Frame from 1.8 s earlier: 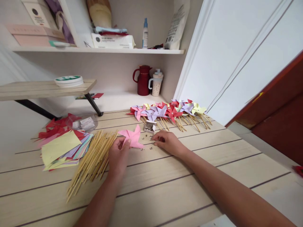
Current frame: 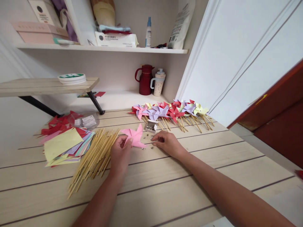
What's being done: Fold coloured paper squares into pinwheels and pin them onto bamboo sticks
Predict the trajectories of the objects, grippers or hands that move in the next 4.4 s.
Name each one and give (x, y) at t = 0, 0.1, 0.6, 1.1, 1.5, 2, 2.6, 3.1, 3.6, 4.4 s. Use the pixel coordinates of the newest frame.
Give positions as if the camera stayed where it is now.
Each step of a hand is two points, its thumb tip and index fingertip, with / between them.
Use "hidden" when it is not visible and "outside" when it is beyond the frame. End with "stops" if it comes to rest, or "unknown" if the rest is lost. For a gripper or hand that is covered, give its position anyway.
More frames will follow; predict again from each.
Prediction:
pink paper pinwheel: (134, 137) (135, 138) (135, 138) (135, 138) (135, 138) (135, 138) (143, 139) (145, 139) stops
left hand: (132, 139)/(131, 141) (132, 139)/(131, 140) (133, 139)/(131, 140) (133, 139)/(132, 140) (133, 139)/(132, 140) (132, 139)/(131, 139) (139, 138)/(137, 142) (142, 141)/(140, 144) (143, 142)/(142, 143) (144, 142)/(142, 141)
right hand: (154, 144)/(152, 142) (154, 144)/(152, 142) (155, 143)/(154, 145) (154, 144)/(151, 143) (154, 143)/(151, 143) (153, 141)/(153, 143) (149, 140)/(150, 142) (148, 143)/(149, 145) (149, 142)/(149, 144) (147, 139)/(149, 141)

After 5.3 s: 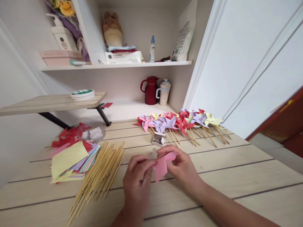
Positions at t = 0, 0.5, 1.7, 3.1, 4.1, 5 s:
pink paper pinwheel: (162, 165) (160, 172) (166, 150) (166, 150) (162, 155) (161, 159)
left hand: (150, 164)/(157, 163) (151, 167)/(158, 165) (108, 153)/(116, 153) (95, 168)/(94, 171) (88, 171)/(94, 171) (101, 163)/(102, 167)
right hand: (159, 162)/(158, 156) (161, 161)/(161, 166) (168, 149)/(169, 149) (168, 150)/(170, 149) (165, 152)/(167, 153) (162, 156)/(165, 158)

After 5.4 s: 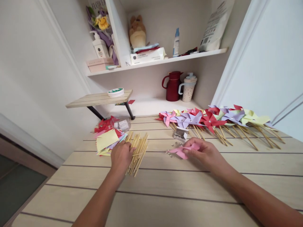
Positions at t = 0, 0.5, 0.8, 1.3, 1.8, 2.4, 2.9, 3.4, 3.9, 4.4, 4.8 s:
pink paper pinwheel: (181, 151) (182, 151) (182, 151) (182, 152) (181, 151) (190, 140) (197, 147) (211, 159) (207, 153) (210, 152) (209, 152)
bamboo stick: hidden hidden hidden hidden (134, 138) (150, 120) (164, 132) (177, 139) (192, 149) (194, 147) (195, 146)
left hand: (133, 148)/(130, 151) (129, 146)/(130, 148) (133, 147)/(133, 146) (133, 148)/(132, 150) (129, 144)/(131, 144) (158, 127)/(153, 129) (164, 138)/(167, 142) (177, 148)/(176, 153) (182, 160)/(186, 158) (178, 158)/(183, 155) (179, 158)/(185, 155)
right hand: (183, 148)/(186, 151) (184, 149)/(186, 151) (184, 148)/(186, 151) (183, 149)/(185, 152) (183, 149)/(185, 151) (193, 139)/(196, 139) (199, 144)/(201, 146) (215, 149)/(211, 154) (211, 145)/(209, 147) stops

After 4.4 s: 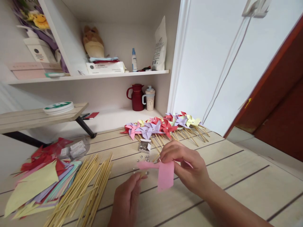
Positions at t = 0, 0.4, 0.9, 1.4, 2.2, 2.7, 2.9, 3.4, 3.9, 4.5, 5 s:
pink paper pinwheel: (163, 172) (163, 172) (162, 172) (163, 172) (164, 171) (164, 170) (163, 166) (170, 177) (169, 177) (129, 138) (126, 139)
bamboo stick: (155, 163) (155, 163) (154, 163) (155, 163) (155, 162) (155, 163) (156, 165) (157, 172) (155, 171) (126, 157) (125, 157)
left hand: (140, 182)/(146, 176) (140, 183)/(146, 176) (140, 185)/(146, 177) (140, 183)/(146, 175) (140, 182)/(146, 173) (134, 186)/(140, 173) (134, 185)/(140, 173) (137, 189)/(144, 177) (131, 185)/(140, 171) (126, 165)/(132, 162) (126, 163)/(132, 164)
right hand: (166, 159)/(163, 165) (164, 160)/(162, 165) (164, 160)/(161, 164) (164, 159)/(162, 164) (164, 160)/(162, 163) (165, 160)/(165, 163) (163, 163)/(161, 155) (171, 168)/(167, 167) (168, 167)/(169, 160) (167, 146)/(168, 133) (135, 201)/(149, 208)

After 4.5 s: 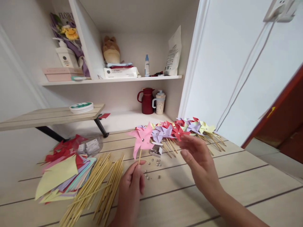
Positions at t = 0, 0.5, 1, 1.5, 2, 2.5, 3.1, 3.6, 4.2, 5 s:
pink paper pinwheel: (143, 139) (141, 140) (136, 140) (129, 143) (134, 137) (166, 112) (208, 117) (200, 122) (204, 122) (201, 127)
bamboo stick: (140, 158) (139, 158) (140, 162) (140, 164) (145, 160) (172, 139) (214, 136) (211, 138) (214, 138) (213, 143)
small metal pin: (143, 139) (140, 140) (135, 140) (129, 143) (135, 139) (170, 113) hidden hidden hidden hidden
left hand: (140, 165)/(145, 164) (140, 163)/(145, 166) (143, 166)/(149, 165) (144, 166)/(149, 167) (148, 170)/(151, 165) (143, 173)/(144, 173) (139, 171)/(140, 171) (142, 170)/(141, 174) (144, 170)/(143, 175) (145, 172)/(144, 176)
right hand: (183, 150)/(184, 138) (151, 202)/(164, 211) (146, 183)/(147, 179) (146, 180)/(150, 191) (149, 176)/(152, 186) (176, 149)/(175, 155) (223, 146)/(218, 151) (220, 148)/(218, 151) (223, 149)/(221, 151) (226, 145)/(225, 145)

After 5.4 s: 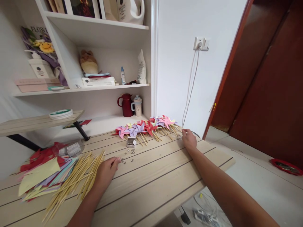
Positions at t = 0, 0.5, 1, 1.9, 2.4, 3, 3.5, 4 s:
yellow paper square: (40, 174) (40, 174) (40, 174) (46, 171) (36, 172) (118, 140) (125, 140) (124, 144)
left hand: (120, 158)/(121, 164) (120, 162)/(121, 168) (89, 189)/(93, 189) (48, 175)/(50, 170) (25, 177)/(30, 181) (111, 145)/(119, 138) (123, 156)/(127, 146) (110, 146)/(119, 142)
right hand: (183, 131)/(182, 132) (143, 152)/(142, 152) (142, 149)/(142, 148) (139, 151)/(139, 151) (137, 153)/(138, 154) (124, 133)/(114, 141) (128, 139)/(129, 136) (128, 140)/(129, 136)

